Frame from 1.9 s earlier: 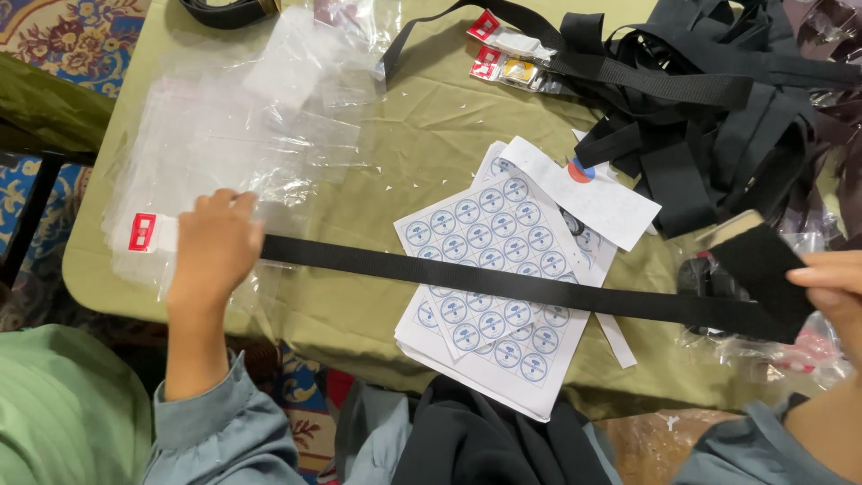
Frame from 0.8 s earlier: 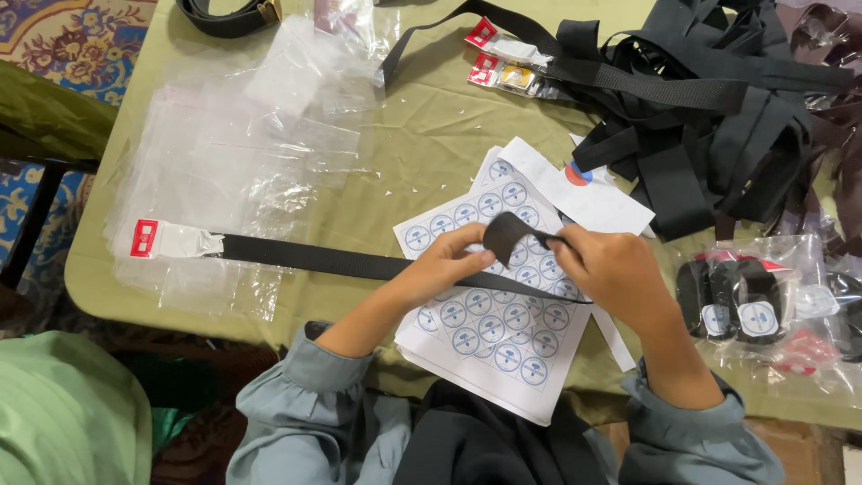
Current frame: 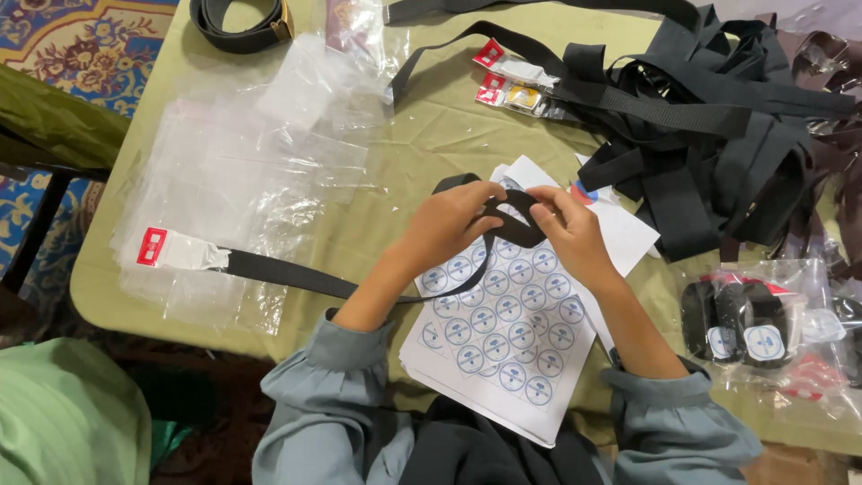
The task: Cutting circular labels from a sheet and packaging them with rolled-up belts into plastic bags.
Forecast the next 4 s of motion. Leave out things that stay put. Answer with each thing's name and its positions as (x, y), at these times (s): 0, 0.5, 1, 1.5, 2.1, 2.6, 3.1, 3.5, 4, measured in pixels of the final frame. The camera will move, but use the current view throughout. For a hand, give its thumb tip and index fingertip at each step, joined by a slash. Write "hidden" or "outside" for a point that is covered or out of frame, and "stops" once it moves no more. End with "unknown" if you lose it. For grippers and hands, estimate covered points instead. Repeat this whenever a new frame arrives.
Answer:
black belt with red-tagged buckle: (465, 280) (467, 285) (470, 287) (471, 285) (473, 283) (474, 288) (477, 271) (460, 241) (401, 217)
left hand: (499, 222)/(501, 196) (502, 228)/(487, 212) (498, 224)/(482, 219) (490, 213)/(480, 208) (486, 209)/(484, 208) (517, 268)/(517, 255) (478, 222)/(465, 212) (429, 183)/(438, 158) (405, 160)/(425, 166)
right hand: (535, 207)/(530, 191) (539, 219)/(536, 198) (546, 217)/(541, 207) (531, 223)/(531, 210) (531, 227)/(533, 217) (521, 265)/(503, 275) (509, 324)/(507, 324) (541, 246)/(542, 245) (544, 228)/(531, 217)

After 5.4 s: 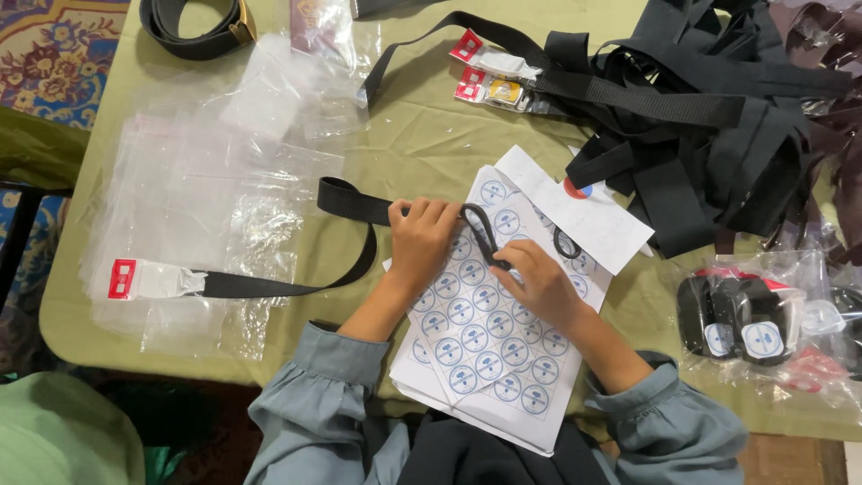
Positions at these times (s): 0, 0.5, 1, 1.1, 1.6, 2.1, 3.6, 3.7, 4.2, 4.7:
black belt with red-tagged buckle: (377, 212) (393, 206) (397, 190) (396, 189) (397, 190) (419, 192) (402, 234) stops
left hand: (464, 216)/(458, 211) (490, 237)/(483, 235) (458, 212)/(455, 215) (462, 220)/(459, 222) (485, 235)/(471, 221) (482, 233)/(483, 221) (479, 240)/(488, 210) (481, 241)/(493, 210) (474, 232)/(491, 222) (476, 230)/(491, 215)
right hand: (490, 267)/(490, 252) (484, 272)/(492, 249) (499, 244)/(521, 234) (498, 245)/(523, 237) (498, 246)/(523, 243) (492, 265)/(496, 256) (520, 242)/(517, 227) (518, 247)/(513, 235) (507, 262)/(507, 265) (507, 264)/(508, 258)

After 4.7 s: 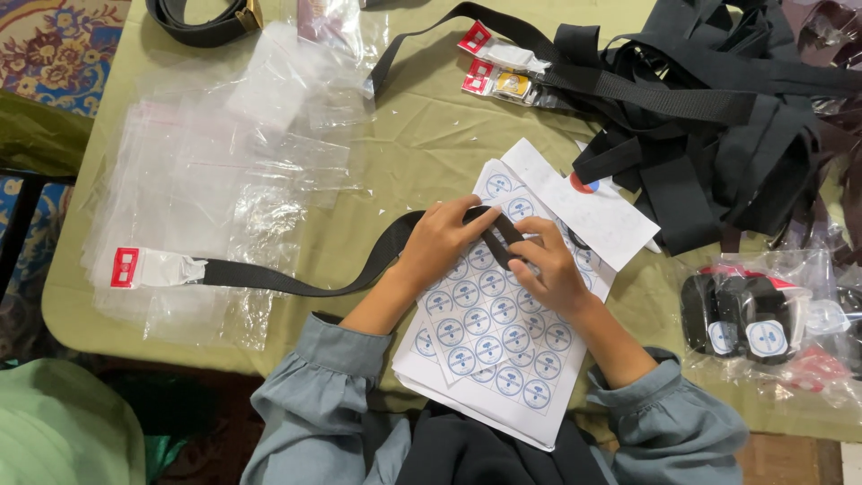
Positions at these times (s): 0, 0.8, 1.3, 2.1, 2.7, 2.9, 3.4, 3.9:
black belt with red-tagged buckle: (404, 232) (426, 234) (479, 244) (487, 239) (487, 248) (483, 253) (496, 231) (502, 229)
left hand: (482, 224)/(497, 209) (499, 236)/(507, 230) (482, 228)/(472, 223) (482, 227)/(486, 197) (484, 231)/(472, 211) (486, 233)/(468, 218) (472, 222)/(474, 216) (489, 229)/(484, 208)
right hand: (512, 258)/(513, 252) (493, 273)/(508, 217) (502, 249)/(514, 224) (524, 248)/(502, 242) (501, 246)/(488, 222) (495, 256)/(495, 228) (509, 243)/(526, 240) (525, 238)/(533, 216)

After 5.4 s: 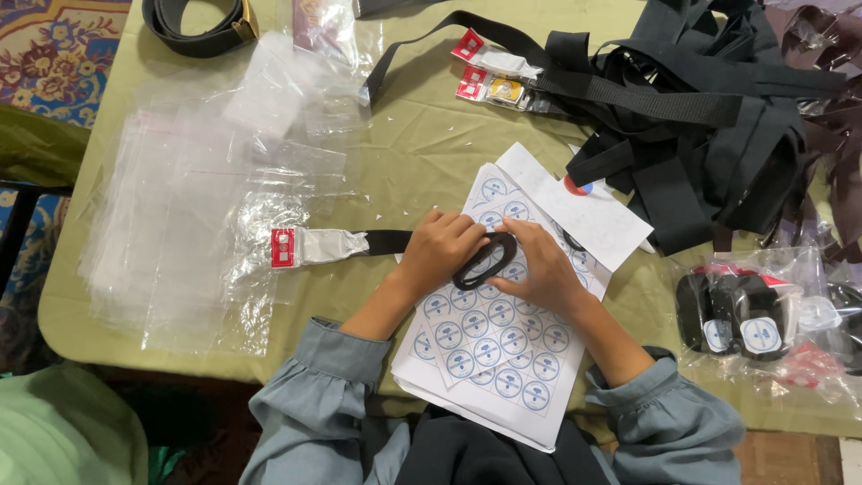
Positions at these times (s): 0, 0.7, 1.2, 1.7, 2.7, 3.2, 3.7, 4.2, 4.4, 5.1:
black belt with red-tagged buckle: (482, 259) (507, 234) (492, 231) (488, 250) (483, 253) (493, 238) (511, 223) (510, 228) (508, 229) (499, 251)
left hand: (487, 235)/(478, 234) (493, 250)/(476, 214) (477, 226)/(467, 195) (481, 232)/(470, 211) (472, 224)/(476, 218) (464, 216)/(454, 206) (459, 215)/(457, 194) (487, 247)/(476, 210) (460, 232)/(476, 208) (485, 282)/(492, 202)
right hand: (486, 274)/(503, 217) (503, 248)/(535, 207) (522, 248)/(514, 230) (505, 266)/(501, 262) (493, 271)/(517, 213) (490, 257)/(510, 219) (506, 241)/(540, 212) (501, 243)/(532, 204) (502, 243)/(529, 206) (493, 268)/(496, 226)

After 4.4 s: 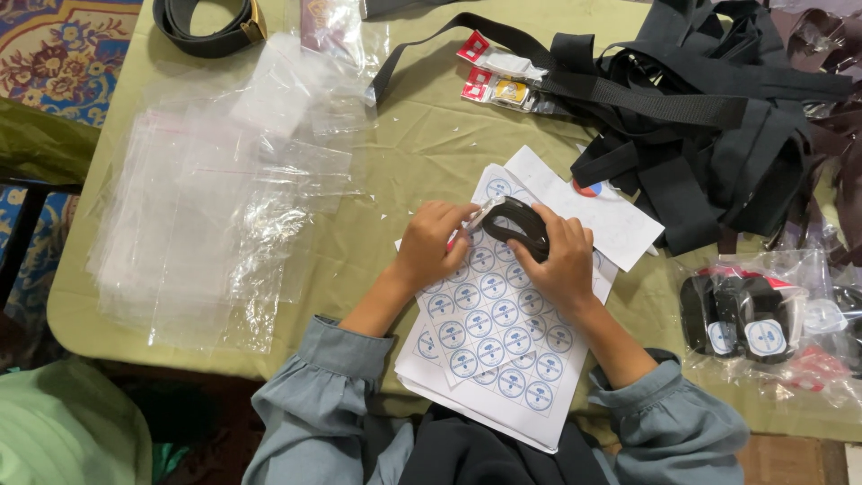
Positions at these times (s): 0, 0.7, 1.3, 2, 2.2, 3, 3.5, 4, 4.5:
black belt with red-tagged buckle: (512, 229) (503, 250) (497, 243) (497, 242) stops
clear plastic bag: hidden hidden hidden hidden hidden (251, 178) (264, 171) (249, 169) (278, 108)
left hand: (464, 232)/(480, 207) (489, 281)/(497, 201) (493, 264)/(493, 225) (493, 265)/(497, 225) (498, 263)/(503, 222) (278, 184)/(258, 149) (315, 155)/(287, 150) (269, 187)/(260, 174) (272, 165)/(281, 146)
right hand: (506, 242)/(533, 205) (497, 268)/(500, 226) (502, 255)/(519, 216) (498, 256)/(507, 235) (498, 255)/(513, 241) (494, 254)/(509, 245) stops

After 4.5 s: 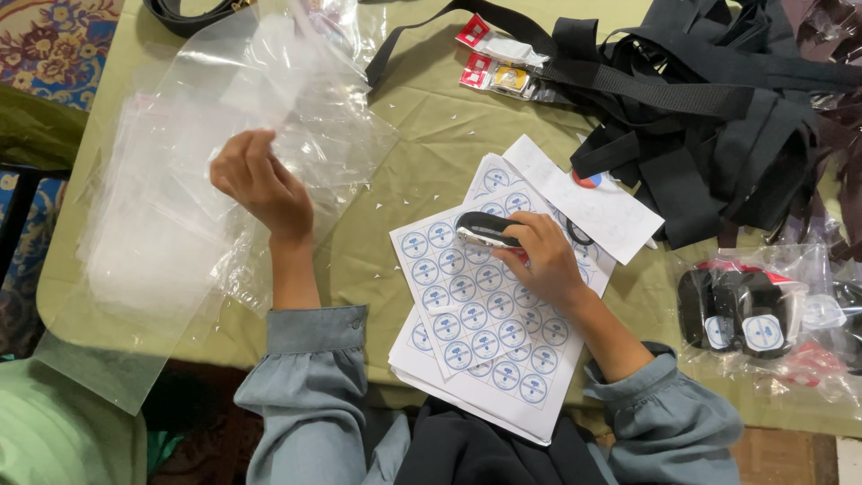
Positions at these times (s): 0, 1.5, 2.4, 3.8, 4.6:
black belt with red-tagged buckle: (492, 230) (523, 201) (490, 262) (518, 204) (494, 219)
clear plastic bag: (269, 94) (418, 139) (439, 161) (498, 199) (493, 219)
left hand: (264, 154)/(273, 134) (433, 192)/(437, 186) (455, 217)/(450, 181) (465, 231)/(430, 161) (493, 254)/(493, 184)
right hand: (493, 247)/(505, 237) (528, 220)/(526, 205) (516, 279)/(498, 277) (529, 239)/(523, 217) (508, 252)/(509, 245)

